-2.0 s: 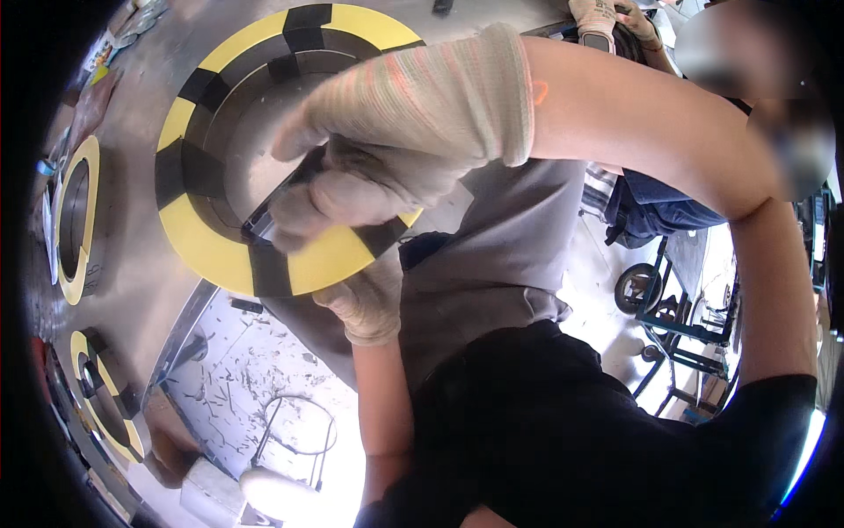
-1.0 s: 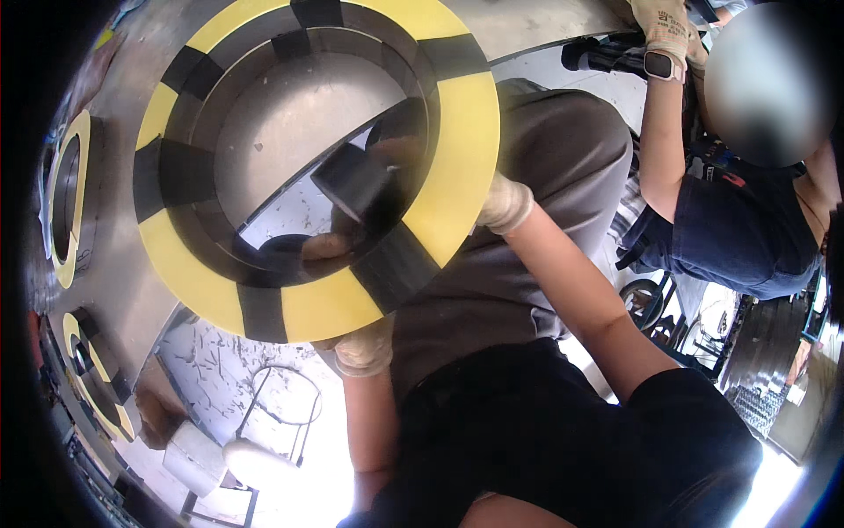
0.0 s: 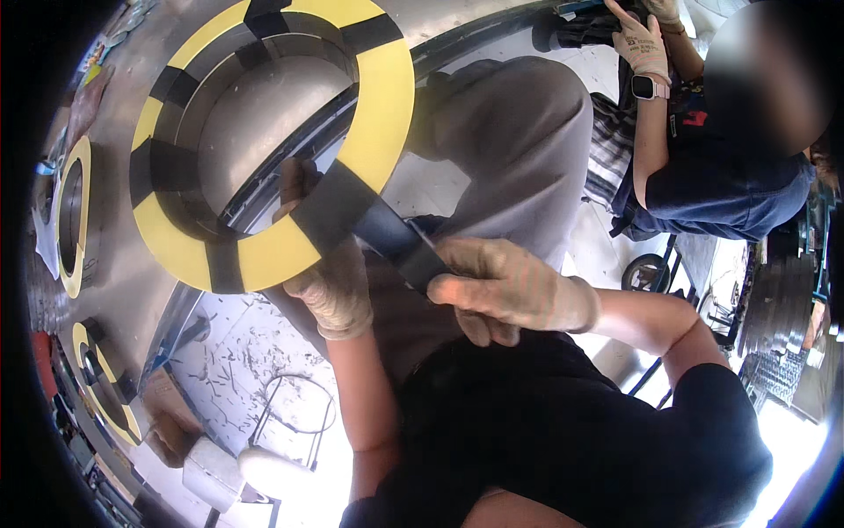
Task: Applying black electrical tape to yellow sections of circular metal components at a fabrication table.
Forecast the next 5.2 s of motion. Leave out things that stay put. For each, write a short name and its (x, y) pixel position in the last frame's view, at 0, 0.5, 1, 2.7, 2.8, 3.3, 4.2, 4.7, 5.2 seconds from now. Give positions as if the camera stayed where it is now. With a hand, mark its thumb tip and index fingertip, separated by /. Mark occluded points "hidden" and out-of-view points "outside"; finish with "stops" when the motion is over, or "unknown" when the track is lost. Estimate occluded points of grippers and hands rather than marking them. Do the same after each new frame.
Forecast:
metal ring stack with yellow segments and black tape bands: (272, 139) (258, 126) (246, 136) (246, 125) (249, 120) (249, 120) (200, 85) (218, 94) (217, 92)
black electrical tape roll: (425, 268) (301, 186) hidden hidden (410, 236) outside outside (257, 40) (305, 197)
left hand: (287, 297)/(297, 179) (290, 249)/(285, 195) (339, 215)/(331, 201) (352, 237)/(357, 219) (415, 278)/(425, 253) (467, 129)/(372, 35) (259, 181)/(224, 127) (292, 218)/(246, 137) (280, 275)/(218, 208)
right hand: (436, 288)/(432, 290) (332, 226)/(334, 214) outside outside (483, 43)/(494, 46) (528, 47)/(523, 8) (282, 41)/outside (295, 104)/(272, 40) (351, 301)/(309, 221)

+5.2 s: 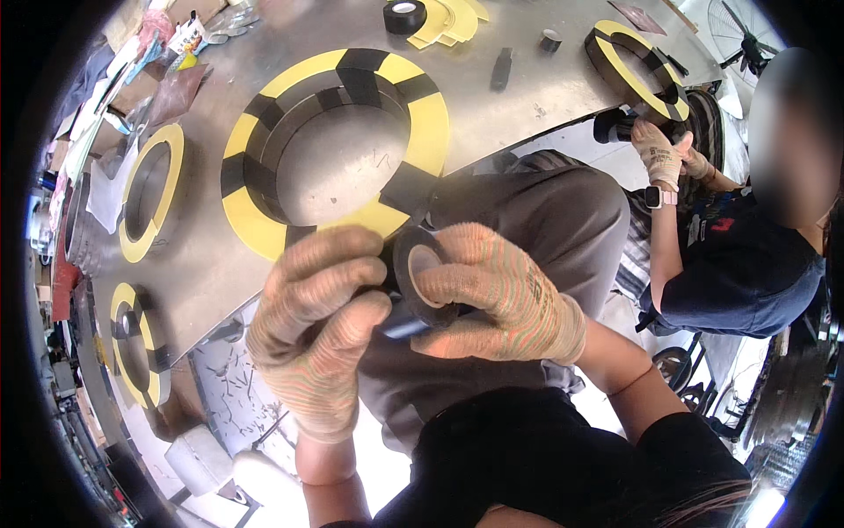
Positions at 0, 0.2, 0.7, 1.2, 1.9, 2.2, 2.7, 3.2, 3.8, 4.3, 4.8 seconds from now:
metal ring stack with yellow segments and black tape bands: (335, 156) (335, 156) (335, 156) (349, 159) (341, 167) (347, 178) (363, 206) (366, 223) (361, 207) (354, 201) (365, 214)
black electrical tape roll: (419, 277) (431, 357) (397, 316) (400, 297) (396, 273) (399, 290) (391, 269) (399, 277) (382, 239) (364, 268) (404, 261)
left hand: (407, 326)/(370, 274) (428, 332)/(414, 318) (364, 229)/(356, 216) (386, 242)/(356, 207) (279, 250)/(314, 211) (304, 249)/(314, 218) (330, 304)/(349, 275) (335, 244)/(373, 222) (331, 303)/(378, 256) (343, 306)/(365, 259) (337, 315)/(358, 243)
right hand: (427, 350)/(410, 289) (446, 385)/(423, 336) (397, 344)/(393, 342) (397, 328)/(387, 325) (396, 299)/(389, 295) (404, 311)/(399, 310) (418, 290)/(398, 266) (421, 269)/(402, 247) (361, 207)/(388, 260) (382, 274)/(342, 224) (423, 291)/(415, 267)

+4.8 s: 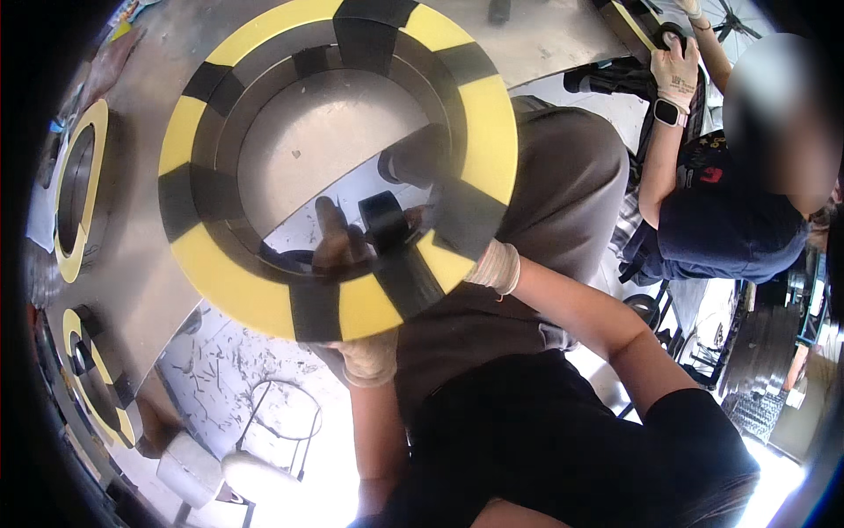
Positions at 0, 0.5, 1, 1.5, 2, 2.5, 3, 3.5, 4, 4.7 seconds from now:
metal ring stack with yellow segments and black tape bands: (338, 165) (347, 156) (344, 144) (335, 158) (339, 165) (333, 160) (328, 157) (333, 177) (358, 151) (327, 114)
black electrical tape roll: (384, 222) (390, 222) (388, 205) (487, 348) (367, 193) (379, 186) (525, 334) (378, 225) hidden hidden
left hand: (317, 310)/(326, 205) (312, 273)/(332, 197) (331, 246)/(326, 222) (274, 298)/(319, 196) (324, 270)/(311, 252) (339, 243)/(328, 228) (299, 264)/(319, 229) (315, 296)/(315, 273) (355, 335)/(283, 278) (277, 262)/(263, 237)
right hand: (412, 256)/(398, 228) (482, 236)/(440, 207) (412, 77)/(362, 162) (486, 378)/(480, 366) (409, 235)/(380, 176) (471, 170)/(408, 137) (587, 384)/(518, 366) (399, 269)/(385, 237) (519, 242)/(523, 215) (346, 287)/(337, 238)

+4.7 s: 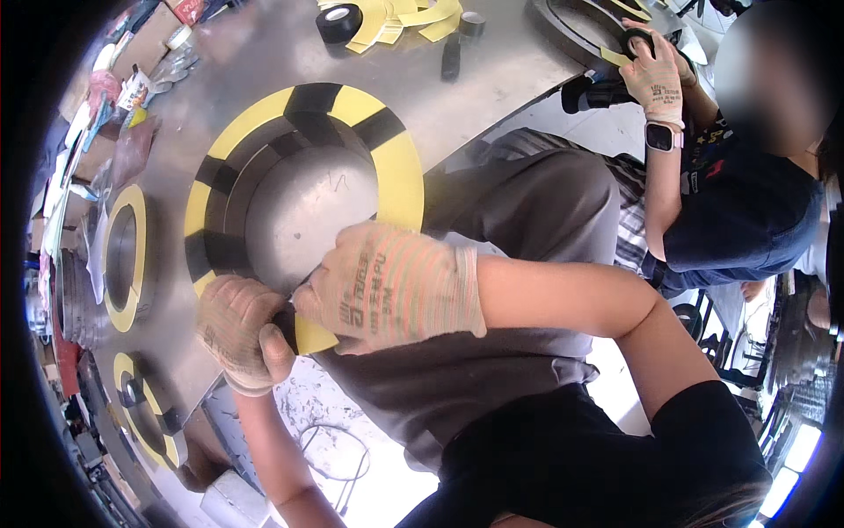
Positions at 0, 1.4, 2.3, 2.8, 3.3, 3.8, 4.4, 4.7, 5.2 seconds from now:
metal ring stack with yellow segments and black tape bands: (305, 218) (303, 217) (286, 230) (278, 222) (231, 176) (172, 92) stops
black electrical tape roll: hidden (389, 284) hidden hidden (312, 469) (163, 356) (160, 180) (140, 235) (358, 268)
black utility knife: (451, 57) (404, 313) (471, 88) (454, 76) stops
metal ring with yellow segments: (127, 257) (127, 257) (127, 257) (127, 257) (127, 257) (127, 257) (127, 264) (128, 260) (247, 244)
yellow arc segment: hidden hidden (124, 207) (124, 207) (124, 207) (124, 207) (114, 219) (109, 218) (177, 166)
left hand: (286, 324)/(279, 306) (384, 297)/(377, 274) (422, 332)/(427, 314) (433, 388)/(442, 374) (326, 464)/(329, 452) (155, 390)/(164, 349) (164, 242)/(143, 252) (178, 242)/(166, 259) (357, 303)/(316, 282)
right hand: (342, 340)/(331, 304) (408, 328)/(417, 336) (466, 101)/(475, 74) (400, 325)/(360, 234) (308, 252)/(280, 191) (178, 242)/(156, 209) (181, 205)/(167, 177) (164, 233)/(145, 236) (375, 288)/(349, 273)

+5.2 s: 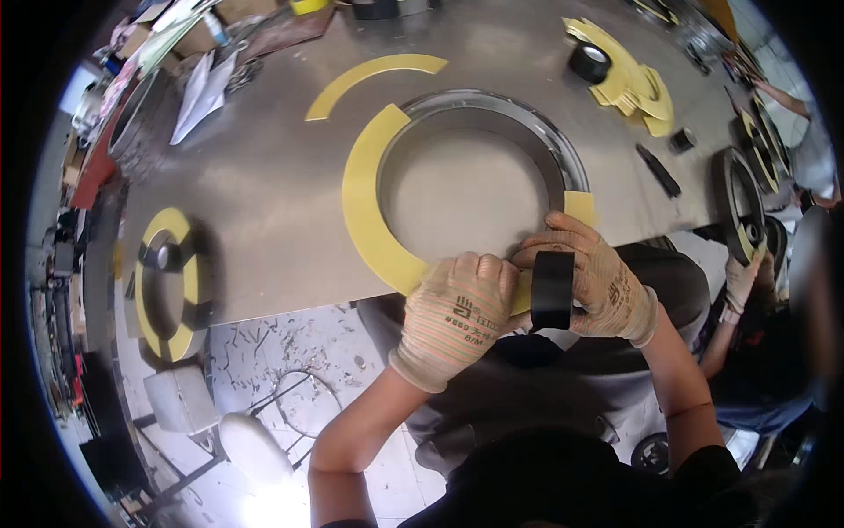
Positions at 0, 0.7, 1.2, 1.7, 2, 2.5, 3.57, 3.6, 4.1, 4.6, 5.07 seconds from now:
black electrical tape roll: (553, 289) (578, 270) (586, 270) (606, 261) (591, 263) (623, 384) (538, 342) (537, 342) (556, 347) stops
metal ring with yellow segments: (468, 205) (541, 220) (549, 224) (555, 224) (548, 222) (632, 275) (599, 237) (593, 234) (589, 231) (603, 232) (591, 235)
left hand: (517, 313)/(502, 277) (510, 335)/(511, 274) (522, 331)/(514, 270) (532, 322)/(537, 267) (524, 324)/(537, 273) (609, 455)/(628, 382) (554, 285)/(551, 277) (550, 283)/(547, 274) (542, 264)/(535, 255) (565, 321)/(539, 277) (532, 397)/(512, 354)
right hand: (553, 312)/(547, 289) (576, 310)/(579, 264) (587, 304)/(580, 268) (598, 293)/(605, 250) (582, 304)/(596, 261) (579, 426)/(605, 384) (535, 380)/(523, 364) (535, 378)/(523, 361) (585, 344)/(581, 287) (584, 297)/(579, 266) (580, 307)/(563, 260)

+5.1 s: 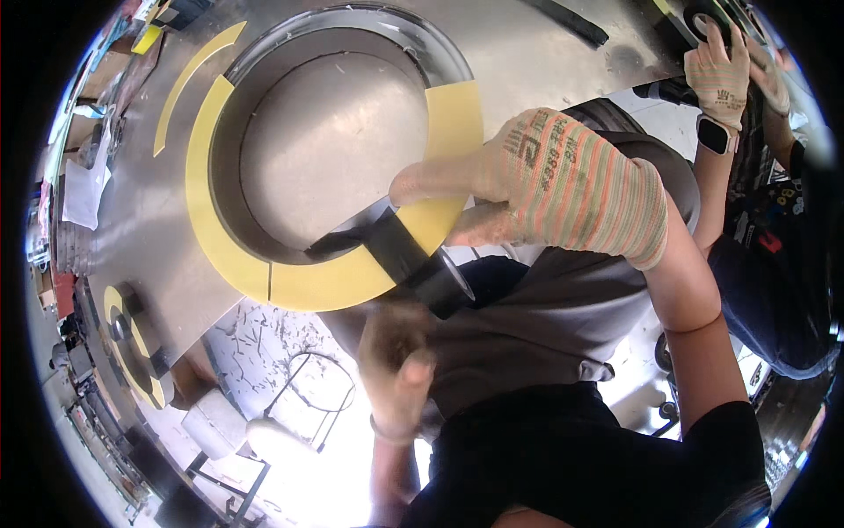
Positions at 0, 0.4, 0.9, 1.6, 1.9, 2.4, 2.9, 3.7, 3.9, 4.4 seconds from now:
black electrical tape roll: (442, 284) (442, 284) (442, 284) (442, 284) (442, 284) (428, 321) (373, 238) (331, 304) (399, 409) (396, 224)
metal ring with yellow segments: (334, 158) (312, 186) (309, 201) (303, 214) (307, 217) (332, 202) (337, 216) (318, 260) (319, 272) (307, 266)
left hand: (410, 386)/(392, 324) (323, 286)/(347, 250) (331, 281)/(367, 252) (321, 283)/(360, 249) (322, 280)/(364, 251) (318, 280)/(360, 255) (334, 325)/(360, 283) (336, 327)/(354, 274) (333, 323)/(357, 267) (342, 333)/(344, 267)
right hand: (454, 244)/(409, 184) (453, 286)/(407, 212) (422, 310)/(375, 260) (423, 315)/(379, 253) (424, 317)/(387, 282) (445, 357)/(438, 303) (407, 275)/(393, 247) (409, 361)/(342, 260) (427, 460)/(393, 412) (420, 265)/(409, 233)

